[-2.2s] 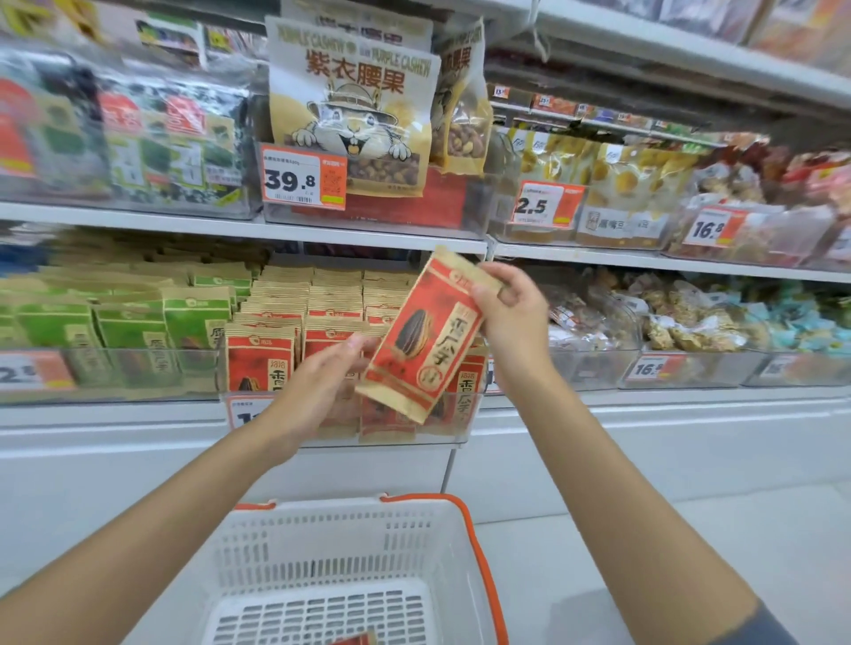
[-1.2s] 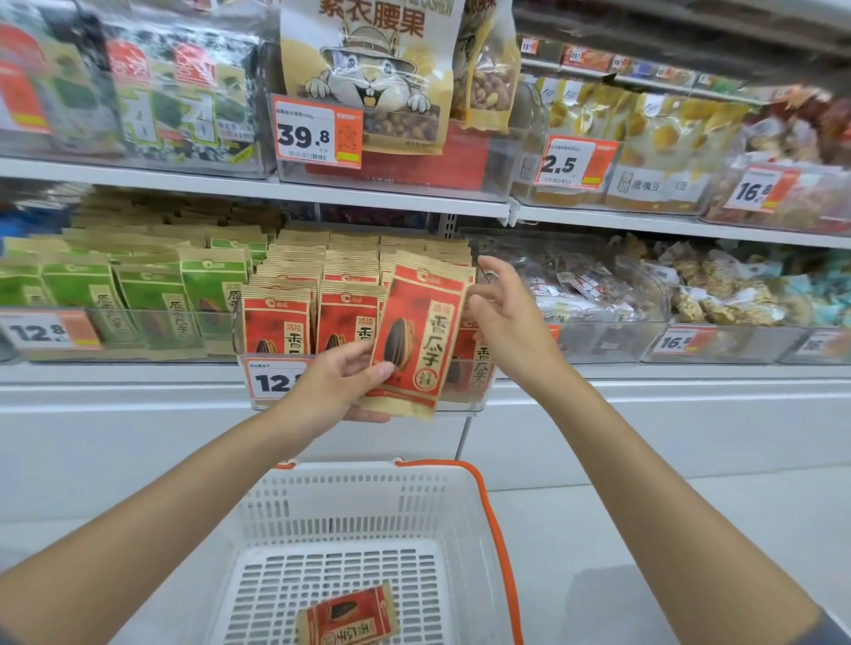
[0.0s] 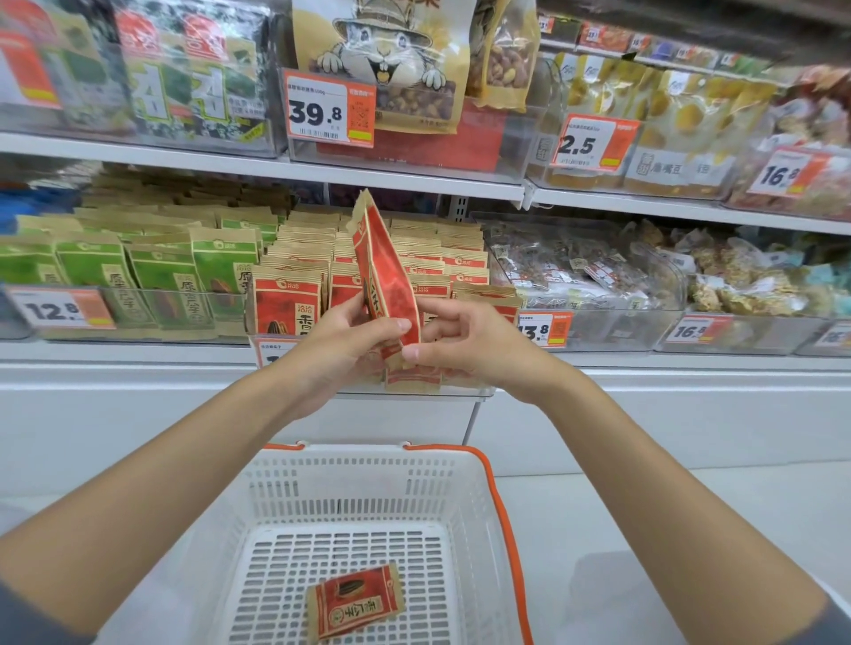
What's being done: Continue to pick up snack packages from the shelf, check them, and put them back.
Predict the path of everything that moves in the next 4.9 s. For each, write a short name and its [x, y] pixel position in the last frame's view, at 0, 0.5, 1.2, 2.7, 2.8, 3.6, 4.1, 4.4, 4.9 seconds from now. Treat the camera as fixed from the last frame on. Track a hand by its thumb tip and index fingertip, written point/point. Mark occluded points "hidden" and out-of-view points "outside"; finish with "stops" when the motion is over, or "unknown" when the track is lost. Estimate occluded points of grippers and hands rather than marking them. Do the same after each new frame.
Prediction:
red sunflower seed packet: [386, 279] [392, 287] [426, 332] [412, 276] [409, 276] [392, 281] [402, 296] [427, 318] [455, 308]
left hand: [409, 323]/[414, 302] [411, 339]/[425, 312] [436, 389]/[446, 351] [394, 306]/[407, 295] [387, 304]/[400, 292] [402, 310]/[411, 295] [410, 323]/[426, 305] [424, 332]/[442, 330] [414, 316]/[440, 306]
right hand: [409, 355]/[398, 305] [417, 342]/[407, 298] [438, 275]/[455, 250] [407, 345]/[426, 299] [419, 340]/[424, 302] [410, 358]/[405, 297] [411, 326]/[419, 264] [424, 322]/[461, 221] [483, 276]/[481, 245]

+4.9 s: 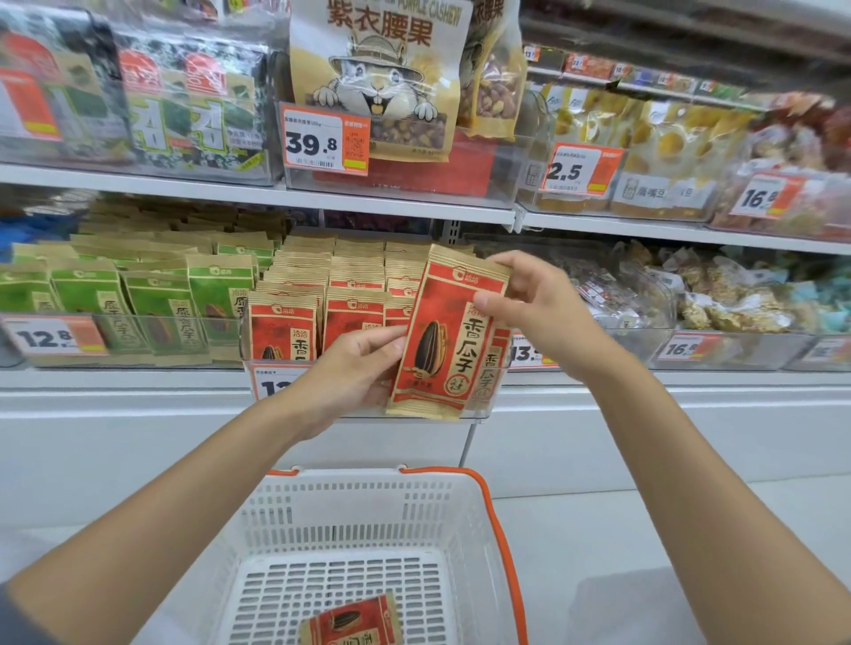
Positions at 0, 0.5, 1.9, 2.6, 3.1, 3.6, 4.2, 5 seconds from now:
red sunflower seed packet: [448, 334] [513, 228] hidden hidden hidden hidden hidden hidden
red sunflower seed packet: hidden hidden [477, 239] [425, 363] [429, 355] [390, 309] [385, 309] [375, 308]
left hand: [408, 342]/[434, 331] [431, 307]/[439, 279] [420, 295]/[424, 248] [399, 375]/[412, 369] [400, 365]/[411, 354] [365, 313]/[369, 304] [354, 312]/[347, 302] [368, 312]/[395, 327]
right hand: [475, 302]/[472, 272] [551, 208]/[544, 198] [496, 210]/[495, 211] [412, 295]/[427, 286] [470, 286]/[448, 268] [397, 369]/[408, 308] [420, 361]/[415, 305] [385, 376]/[384, 311]

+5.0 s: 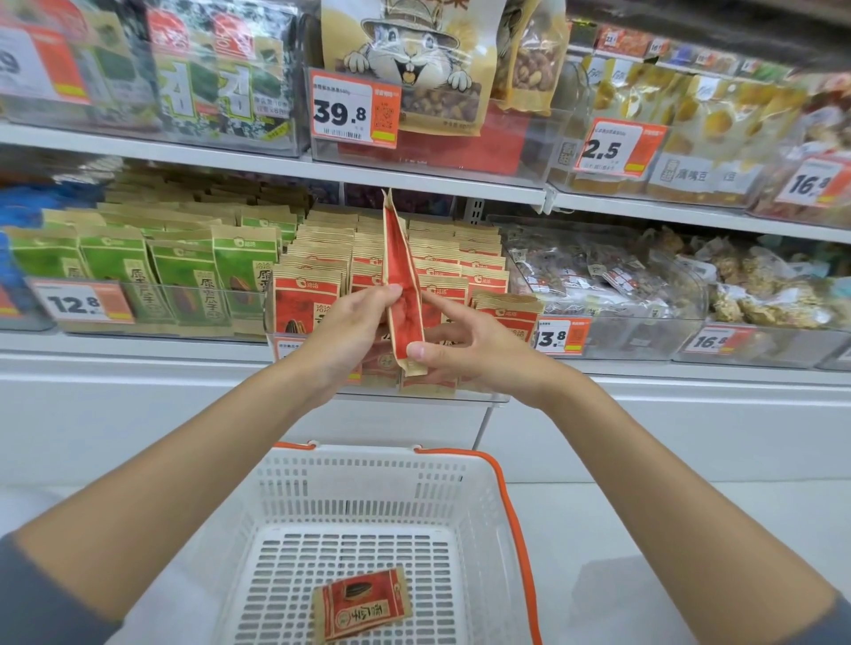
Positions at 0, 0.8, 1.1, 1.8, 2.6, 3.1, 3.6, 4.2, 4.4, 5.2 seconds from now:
red sunflower seed packet: [403, 283] [435, 337] [435, 331] [436, 326] [422, 338] [424, 319] [470, 286] [606, 235] [608, 245] [534, 232]
left hand: [395, 287]/[422, 304] [431, 342]/[450, 327] [443, 333]/[453, 315] [406, 327]/[414, 291] [438, 335]/[437, 302] [405, 295]/[437, 306] [419, 299]/[430, 286] [477, 251]/[495, 250] [482, 269]/[486, 273] [490, 288]/[492, 276]
right hand: [411, 352]/[412, 286] [441, 298]/[462, 262] [438, 290]/[464, 258] [480, 295]/[485, 285] [445, 307]/[429, 307] [447, 310]/[473, 258] [502, 260]/[516, 221] [639, 215]/[671, 179] [643, 224]/[674, 190] [559, 228]/[568, 187]

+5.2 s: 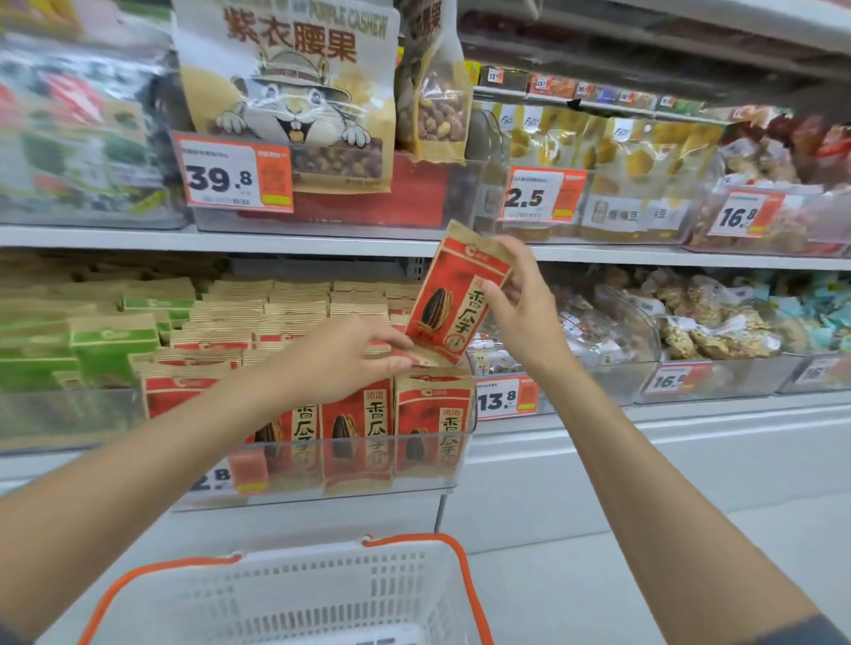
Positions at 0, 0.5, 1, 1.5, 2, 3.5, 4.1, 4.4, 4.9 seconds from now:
red sunflower seed packet: [457, 295] [423, 360] [424, 360] [424, 360] hidden hidden hidden hidden hidden
red sunflower seed packet: hidden [413, 329] [413, 329] [422, 316] [363, 310] [284, 533] [238, 565] [242, 572] [272, 620]
left hand: [412, 364]/[417, 346] [389, 372]/[394, 353] [340, 383]/[363, 359] [339, 372]/[362, 348] [287, 357]/[306, 344] [264, 553]/[286, 527] [242, 578]/[256, 525] [270, 606]/[291, 572] outside/[309, 533]
right hand: [487, 286]/[490, 242] [448, 345]/[432, 349] [430, 312]/[419, 296] [433, 304]/[441, 312] [403, 251]/[387, 234] outside/[306, 483] outside/[244, 557] outside/[262, 535] [267, 591]/[326, 450]

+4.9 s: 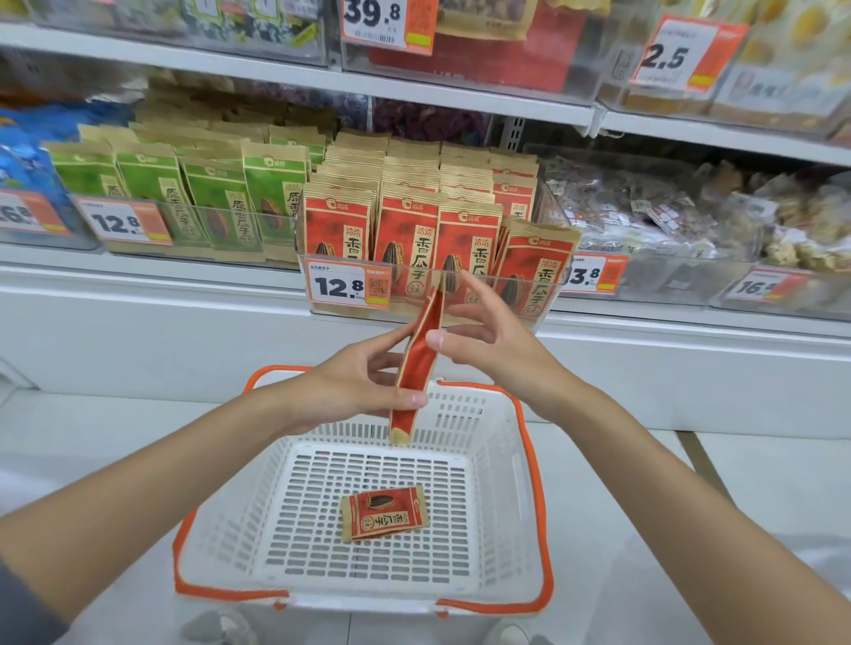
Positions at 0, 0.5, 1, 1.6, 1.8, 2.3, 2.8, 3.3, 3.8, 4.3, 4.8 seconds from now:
red sunflower seed packet: [418, 362] [428, 367] [432, 364] [426, 351] [423, 357] [425, 369] [424, 341] [437, 337] [504, 202] [548, 156] [524, 220]
left hand: [429, 398]/[436, 322] [431, 408]/[448, 358] [411, 402]/[435, 360] [401, 350]/[410, 307] [412, 346]/[417, 307] [423, 367]/[430, 328] [424, 335]/[439, 308] [416, 301]/[441, 309] [475, 187]/[494, 169] [523, 156]/[535, 148] [506, 181]/[503, 193]
right hand: [423, 334]/[453, 265] [439, 317]/[454, 279] [462, 319]/[460, 322] [481, 312]/[463, 315] [466, 307]/[460, 323] [452, 321]/[449, 334] [444, 304]/[457, 275] [445, 312]/[472, 247] [519, 215]/[547, 104] [564, 166]/[580, 102] [543, 187]/[531, 187]

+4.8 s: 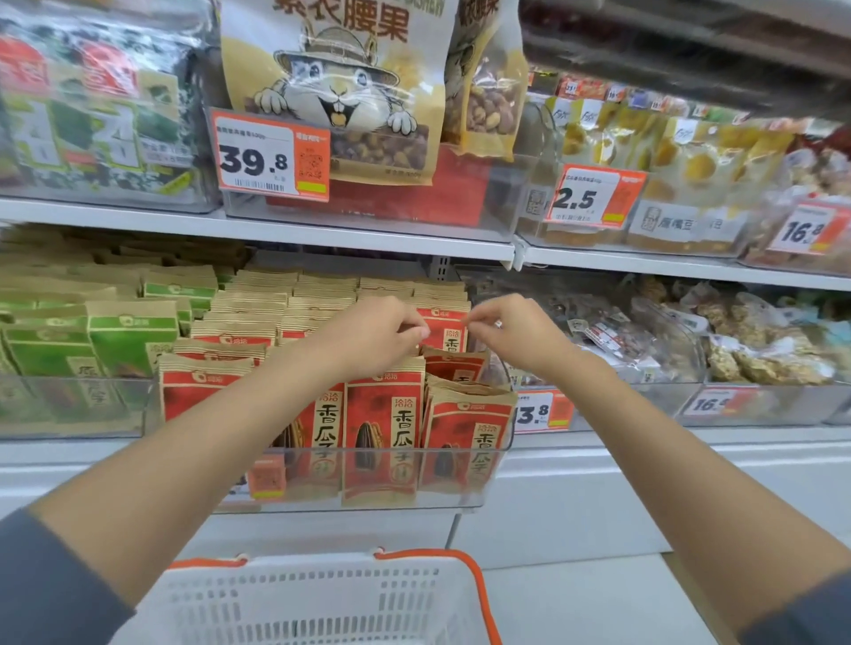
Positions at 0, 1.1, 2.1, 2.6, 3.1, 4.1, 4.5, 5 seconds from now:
red sunflower seed packet: [443, 330] [410, 333] [351, 427] [344, 422] [336, 419] [382, 498] [393, 478] [390, 471]
left hand: [428, 326]/[427, 335] [365, 339]/[385, 341] [312, 457]/[324, 461] [301, 451]/[313, 448] [358, 497]/[322, 413] [364, 601]/[393, 501] [367, 561]/[389, 517] [338, 508]/[363, 466]
right hand: [473, 324]/[461, 322] [454, 251]/[443, 239] [398, 435]/[420, 384] [363, 541]/[351, 456] [327, 604]/[335, 434] [386, 453]/[396, 392] [402, 427]/[448, 381] [455, 426]/[459, 394]

